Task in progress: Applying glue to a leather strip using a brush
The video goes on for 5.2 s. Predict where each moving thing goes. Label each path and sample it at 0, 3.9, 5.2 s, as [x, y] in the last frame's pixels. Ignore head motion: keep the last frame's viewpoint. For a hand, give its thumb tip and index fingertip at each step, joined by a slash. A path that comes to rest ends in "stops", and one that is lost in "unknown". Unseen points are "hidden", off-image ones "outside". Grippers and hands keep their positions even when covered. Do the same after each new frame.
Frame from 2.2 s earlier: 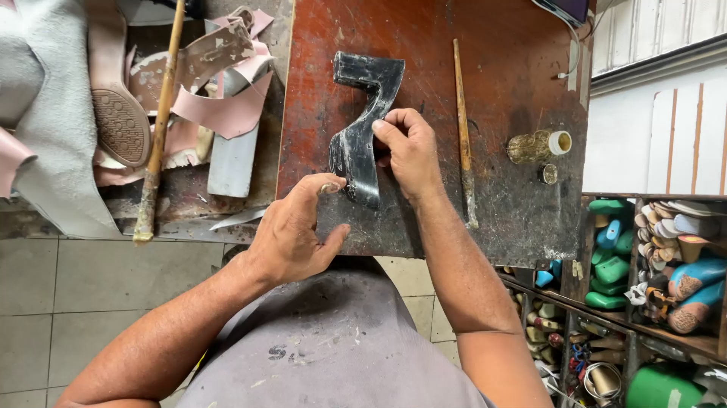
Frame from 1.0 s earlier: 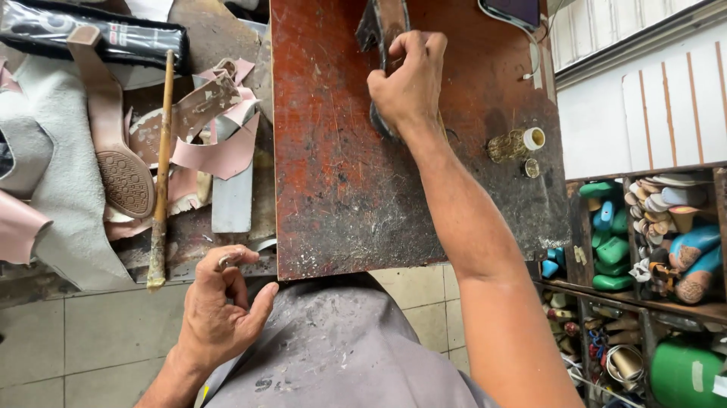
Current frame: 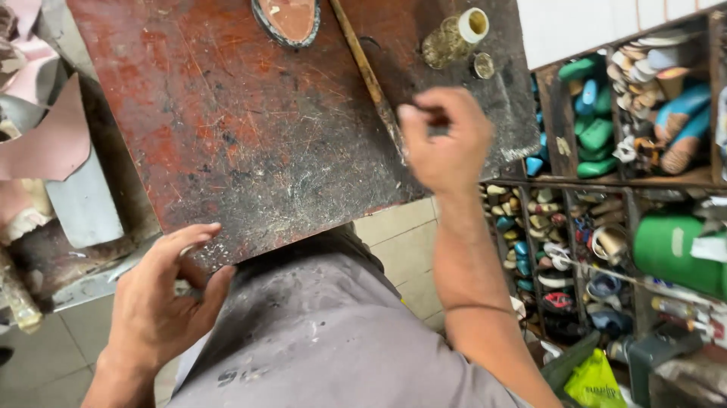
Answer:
left hand: [224, 269]/[204, 241] outside unknown
right hand: [410, 106]/[417, 102] [282, 279]/[291, 273] [372, 131]/[380, 117]

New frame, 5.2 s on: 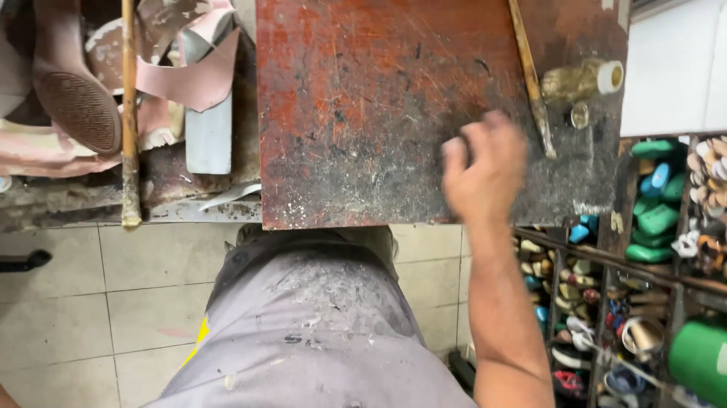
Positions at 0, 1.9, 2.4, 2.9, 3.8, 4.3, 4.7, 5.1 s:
long curved pale grey leather strip: hidden hidden [371, 97] [358, 91] [402, 110] stops
long wooden glue brush: [526, 57] [526, 57] [526, 57] [526, 57] [592, 152] outside outside outside
small glue bottle with white neck: [582, 82] [582, 82] [582, 82] [582, 82] [582, 82] [554, 48] [538, 42] [537, 43]
right hand: [445, 146]/[458, 135] [330, 257]/[277, 247] outside unknown

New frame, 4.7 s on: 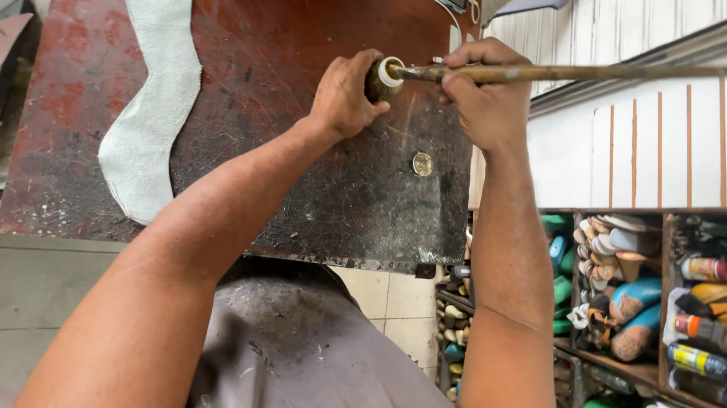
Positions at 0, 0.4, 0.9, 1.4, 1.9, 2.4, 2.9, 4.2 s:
long curved pale grey leather strip: [166, 93] [166, 93] [166, 93] [115, 84] [97, 66] [106, 55] [106, 52] [99, 57]
long wooden glue brush: [562, 73] [469, 13] [515, 91] [418, 46] outside outside outside outside
small glue bottle with white neck: [383, 78] [387, 81] [403, 78] stops
left hand: [385, 109]/[376, 57] [385, 115]/[378, 69] [398, 125]/[385, 62] [174, 62]/[185, 9] [169, 99]/outside [166, 99]/outside [168, 101]/outside [168, 101]/outside
right hand: [446, 72]/[448, 67] [400, 66]/[403, 55] [494, 75]/[487, 79] unknown

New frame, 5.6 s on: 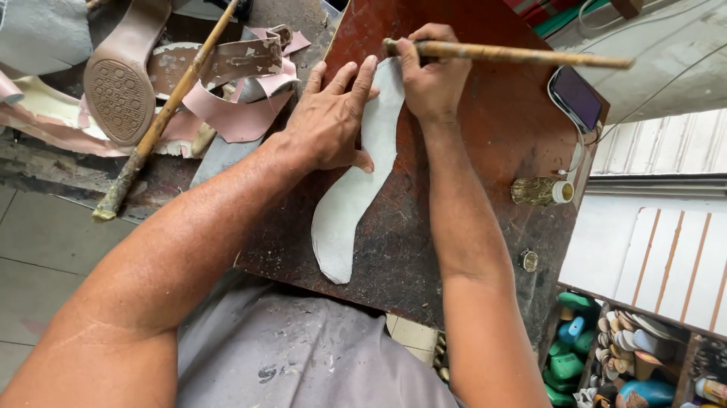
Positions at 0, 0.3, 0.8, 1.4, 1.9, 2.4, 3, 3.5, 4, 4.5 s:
long wooden glue brush: [511, 54] [530, 51] [484, 150] [536, 154] [543, 109] [525, 81] [531, 45] [545, 116] [522, 191] [634, 362]
left hand: [376, 173]/[374, 55] [375, 172]/[370, 58] [376, 178]/[372, 60] [376, 177]/[373, 62] [376, 176]/[374, 62] [373, 182]/[374, 63] [373, 181]/[372, 62] [375, 185]/[376, 64] [376, 188]/[383, 68] [379, 198]/[396, 66]
right hand: [404, 39]/[412, 42] [420, 41]/[428, 45] [389, 140]/[393, 144] [404, 132]/[407, 139] [425, 132]/[429, 139] [430, 92]/[439, 92] [438, 50]/[451, 52] [428, 101]/[434, 106] [439, 200]/[444, 204] [561, 318]/[579, 322]

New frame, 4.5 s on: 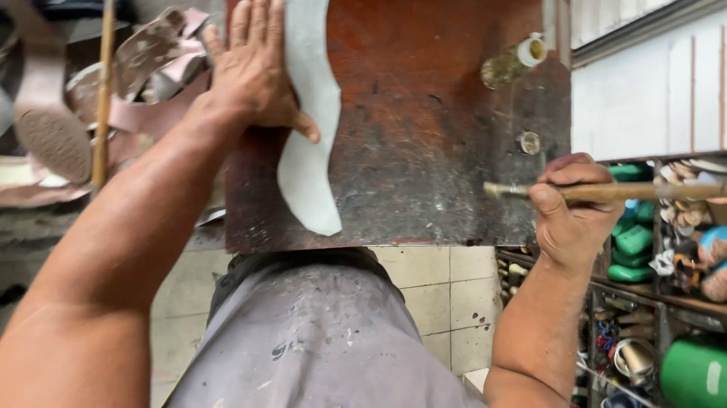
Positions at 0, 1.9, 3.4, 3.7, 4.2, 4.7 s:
long curved pale grey leather strip: [318, 111] [314, 102] [318, 120] [317, 118] [316, 118] [311, 85]
long wooden glue brush: [625, 192] hidden [447, 32] [449, 11] [409, 41] [410, 23]
left hand: [320, 140]/outside [485, 85]/[493, 7] [290, 172]/[273, 31] [286, 173]/[273, 32] [286, 174]/[275, 34] [264, 141]/[277, 47]
right hand: [538, 180]/[558, 175] [681, 86]/[682, 81] [331, 104]/[338, 96] [327, 74]/[339, 69] [304, 125]/[313, 118] [306, 68]/[320, 66]

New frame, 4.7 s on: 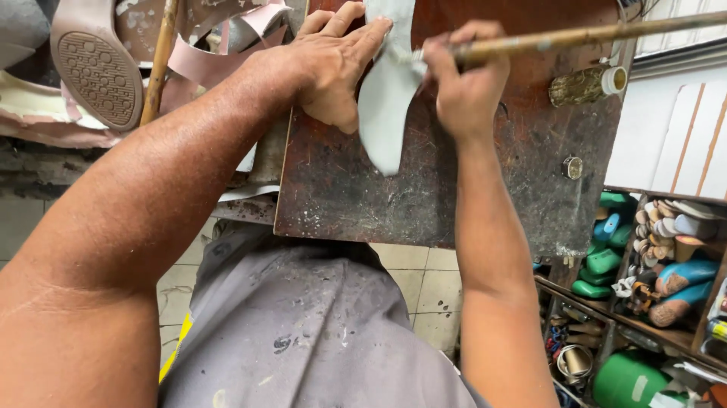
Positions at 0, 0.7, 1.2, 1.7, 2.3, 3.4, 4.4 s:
long curved pale grey leather strip: [394, 62] [401, 71] [395, 110] [392, 99] [384, 105] stops
long wooden glue brush: [568, 37] [456, 58] [461, 109] [610, 158] [526, 24] [516, 98] [510, 121]
left hand: [348, 119]/[383, 15] [356, 84]/[386, 2] [367, 85]/[391, 10] [384, 126]/outside [364, 148]/[383, 7] [354, 161]/[387, 14] [339, 175]/[393, 27]
right hand: [424, 52]/[443, 54] [419, 130]/[436, 127] [402, 191]/[426, 189] [530, 158]/[501, 150] [410, 80]/[414, 78] [437, 89]/[448, 90] [407, 130]/[411, 134]

